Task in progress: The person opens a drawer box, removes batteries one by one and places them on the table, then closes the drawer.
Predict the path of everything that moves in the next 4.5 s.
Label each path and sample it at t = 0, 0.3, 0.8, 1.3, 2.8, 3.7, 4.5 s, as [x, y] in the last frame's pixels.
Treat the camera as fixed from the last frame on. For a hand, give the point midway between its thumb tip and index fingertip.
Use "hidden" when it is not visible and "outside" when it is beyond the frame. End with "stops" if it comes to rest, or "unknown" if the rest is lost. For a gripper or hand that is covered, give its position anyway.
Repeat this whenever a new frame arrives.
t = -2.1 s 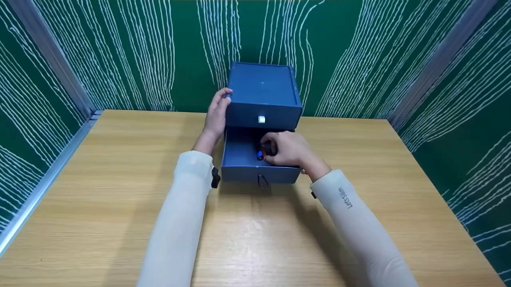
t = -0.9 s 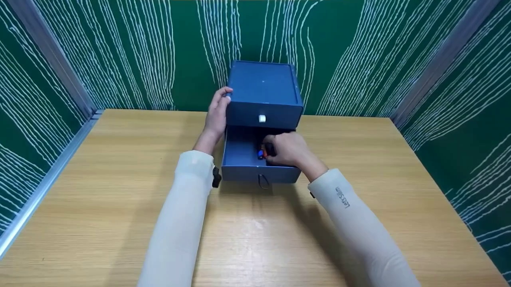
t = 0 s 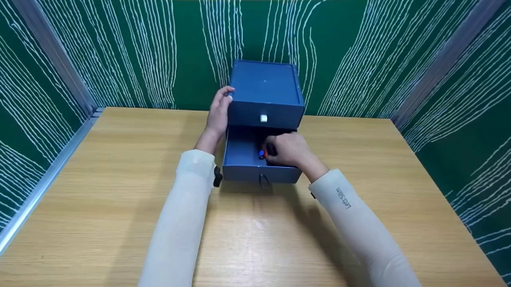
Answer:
orange battery: [266, 151] [266, 151] [266, 151] [266, 151] [272, 143] [280, 143] [283, 145]
right hand: [278, 150] [279, 150] [278, 150] [278, 149] [283, 143] [290, 143] [293, 144]

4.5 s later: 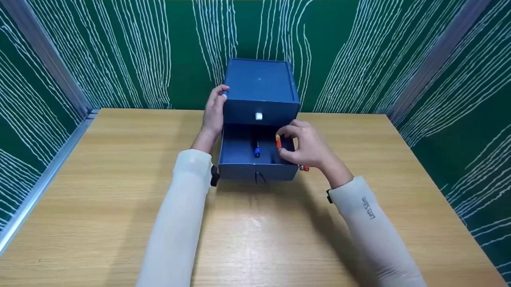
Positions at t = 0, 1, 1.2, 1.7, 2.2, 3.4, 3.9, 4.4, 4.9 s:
orange battery: [279, 142] [284, 144] [287, 144] [292, 142] [297, 140] [307, 143] [310, 145] stops
right hand: [289, 141] [295, 143] [297, 143] [302, 141] [308, 140] [318, 143] [320, 144] stops

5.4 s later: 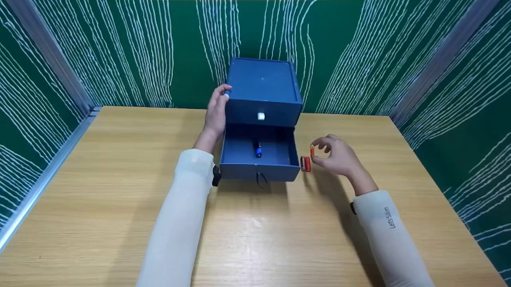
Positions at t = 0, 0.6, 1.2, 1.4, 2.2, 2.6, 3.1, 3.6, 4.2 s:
orange battery: [312, 151] [313, 156] [312, 158] [313, 159] [313, 162] [312, 163] stops
right hand: [323, 151] [323, 155] stops

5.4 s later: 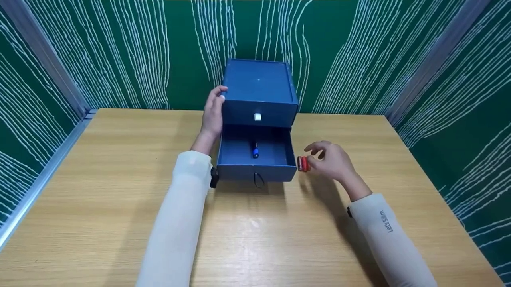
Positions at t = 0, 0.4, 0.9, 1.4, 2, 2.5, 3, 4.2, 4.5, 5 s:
right hand: [317, 153] [315, 150] [313, 147] [309, 145] [305, 142] [303, 141] [299, 140] [293, 139] [293, 137] [288, 134]

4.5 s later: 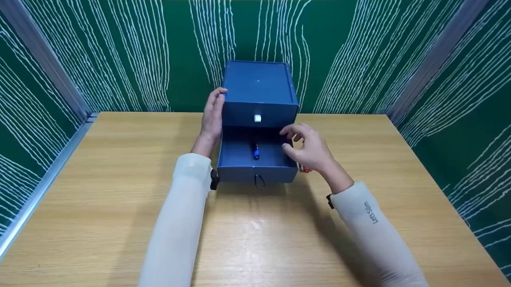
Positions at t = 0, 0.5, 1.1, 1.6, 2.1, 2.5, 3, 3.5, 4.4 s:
right hand: [293, 138] [288, 135] [279, 134] [272, 138] [268, 144] [267, 148] stops

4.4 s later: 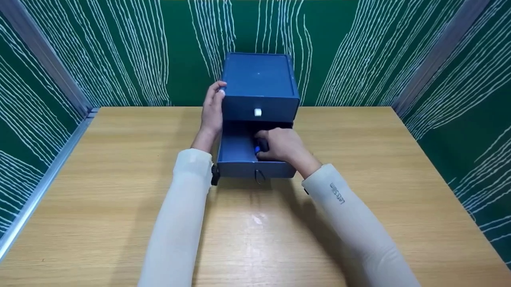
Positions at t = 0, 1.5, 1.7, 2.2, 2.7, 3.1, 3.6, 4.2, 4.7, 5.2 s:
blue and black battery: [257, 147] [256, 145] [257, 144] [257, 143] [257, 141] [259, 140] [266, 136] [275, 133] [282, 131] [287, 129]
right hand: [267, 144] [268, 142] [268, 142] [267, 141] [267, 139] [269, 139] [276, 134] [286, 132] [292, 129] [297, 129]

